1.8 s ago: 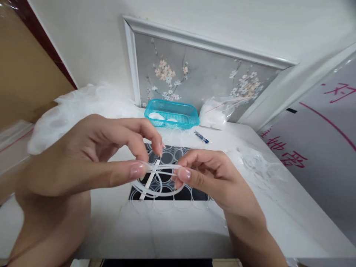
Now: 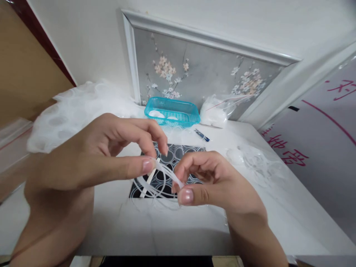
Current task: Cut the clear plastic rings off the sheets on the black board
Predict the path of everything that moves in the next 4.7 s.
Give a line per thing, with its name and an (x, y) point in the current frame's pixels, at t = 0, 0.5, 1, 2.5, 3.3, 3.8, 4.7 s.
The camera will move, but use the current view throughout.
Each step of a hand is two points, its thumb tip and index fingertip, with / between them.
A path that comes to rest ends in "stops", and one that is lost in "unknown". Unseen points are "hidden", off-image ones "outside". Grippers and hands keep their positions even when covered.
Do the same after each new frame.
bunch of clear plastic rings: (160, 182) (159, 181) (158, 180) (174, 182) (181, 177) (182, 176) (172, 159)
left hand: (159, 161)/(151, 176) (156, 161)/(149, 176) (153, 162)/(146, 178) (161, 167)/(166, 181) (179, 172)/(185, 188) (179, 171)/(174, 181) (164, 150)/(170, 159)
right hand: (174, 202)/(178, 186) (179, 175)/(178, 186) (180, 174)/(177, 186) (187, 177)/(180, 187) (190, 168)/(186, 180) (193, 168)/(186, 178) (186, 148)/(182, 158)

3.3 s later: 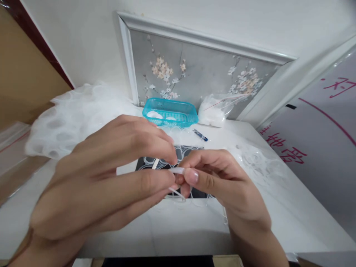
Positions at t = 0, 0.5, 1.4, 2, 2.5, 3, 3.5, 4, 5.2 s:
bunch of clear plastic rings: (176, 180) (177, 179) (168, 163) (175, 162) (180, 170) (179, 173) (178, 165) (186, 162) (189, 171)
left hand: (174, 176)/(180, 191) (174, 175)/(170, 185) (160, 154)/(165, 163) (163, 152)/(164, 158) (166, 161)/(169, 171) (163, 167)/(169, 178) (178, 157)/(169, 166) (179, 151)/(163, 165) (202, 165)/(201, 168)
right hand: (185, 172)/(181, 183) (188, 171)/(182, 181) (182, 151)/(178, 160) (182, 163)/(195, 163) (186, 172)/(204, 167) (185, 173)/(205, 167) (194, 151)/(209, 156) (206, 144)/(211, 147) (247, 155)/(253, 167)

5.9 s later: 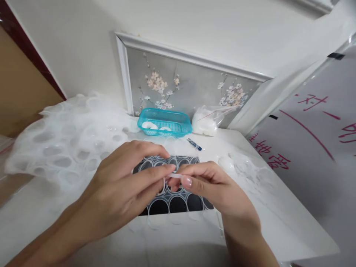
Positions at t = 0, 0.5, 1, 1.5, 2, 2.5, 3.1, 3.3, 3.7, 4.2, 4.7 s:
bunch of clear plastic rings: (170, 180) (177, 191) (180, 195) (170, 182) (164, 182) (160, 176) (163, 178) stops
right hand: (180, 181)/(172, 190) (194, 189)/(187, 189) (198, 187)/(187, 188) (176, 204)/(179, 169) (181, 177)/(174, 176) (166, 184)/(163, 172) (181, 188)/(178, 186) (182, 189)/(179, 186) (184, 190)/(182, 187) (182, 193)/(184, 187) (179, 193)/(181, 188)

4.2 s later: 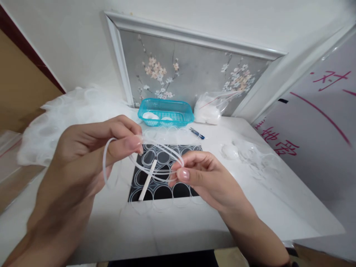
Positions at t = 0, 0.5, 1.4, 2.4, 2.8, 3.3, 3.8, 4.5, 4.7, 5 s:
bunch of clear plastic rings: (157, 160) (157, 162) (161, 163) (165, 171) (217, 140) (165, 170) (167, 175) stops
left hand: (138, 140)/(139, 156) (139, 140)/(137, 157) (134, 134)/(149, 144) (152, 156)/(152, 161) (145, 140)/(145, 146) (153, 148)/(148, 158) (148, 147)/(144, 156) (148, 147)/(145, 159) (150, 148)/(147, 159) (152, 152)/(147, 163)
right hand: (177, 174)/(179, 168) (174, 175)/(176, 170) (176, 173)/(179, 171) (174, 176)/(177, 179) (227, 122)/(230, 131) (172, 173)/(161, 169) (175, 167)/(178, 177) (180, 165)/(180, 174) (181, 166)/(181, 172) (181, 165)/(180, 171)

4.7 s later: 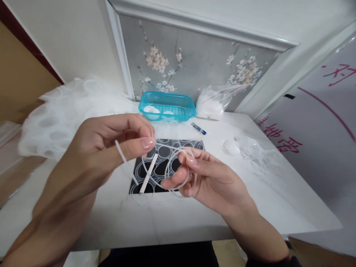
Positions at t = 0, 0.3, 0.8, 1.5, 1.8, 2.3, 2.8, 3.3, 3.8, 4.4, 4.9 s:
bunch of clear plastic rings: (171, 168) (172, 168) (169, 169) (168, 169) (168, 168) (166, 167) (168, 156) (166, 150) (165, 138) (164, 139) (172, 115)
left hand: (152, 139)/(149, 150) (155, 142)/(150, 154) (155, 143)/(150, 162) (155, 146)/(152, 160) (151, 147)/(147, 161) (149, 150)/(146, 161) (162, 143)/(159, 142) (150, 159)/(154, 146) (132, 167)/(132, 169) (132, 160)/(131, 168) (129, 161)/(128, 169)
right hand: (184, 157)/(185, 164) (185, 157)/(183, 162) (183, 156)/(179, 162) (181, 157)/(179, 163) (183, 156)/(180, 162) (183, 155)/(180, 163) (175, 154)/(172, 154) (164, 140)/(163, 142) (154, 131)/(165, 130) (163, 113)/(151, 121) (171, 95)/(165, 98)

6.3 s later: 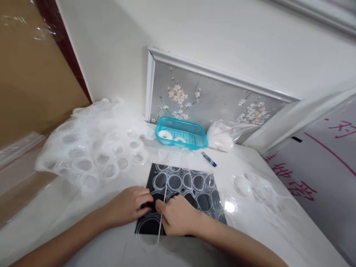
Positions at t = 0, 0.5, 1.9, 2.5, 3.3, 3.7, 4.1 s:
white craft knife: (162, 211) (210, 202) (264, 244) (181, 182) (179, 210) (218, 153) (203, 193)
clear plastic sheet with ring shapes: (184, 193) (182, 199) (191, 198) (179, 199) stops
left hand: (149, 206)/(151, 206) (151, 175)/(150, 174) (153, 220)/(153, 217) (152, 210)/(158, 200) (154, 218)/(160, 202) (154, 218)/(159, 203) (165, 225)/(170, 200)
right hand: (162, 217)/(153, 213) (217, 207)/(207, 200) (245, 227)/(243, 230) (172, 185)/(171, 188) (164, 203)/(158, 206) (194, 154)/(188, 152) (184, 197)/(181, 197)

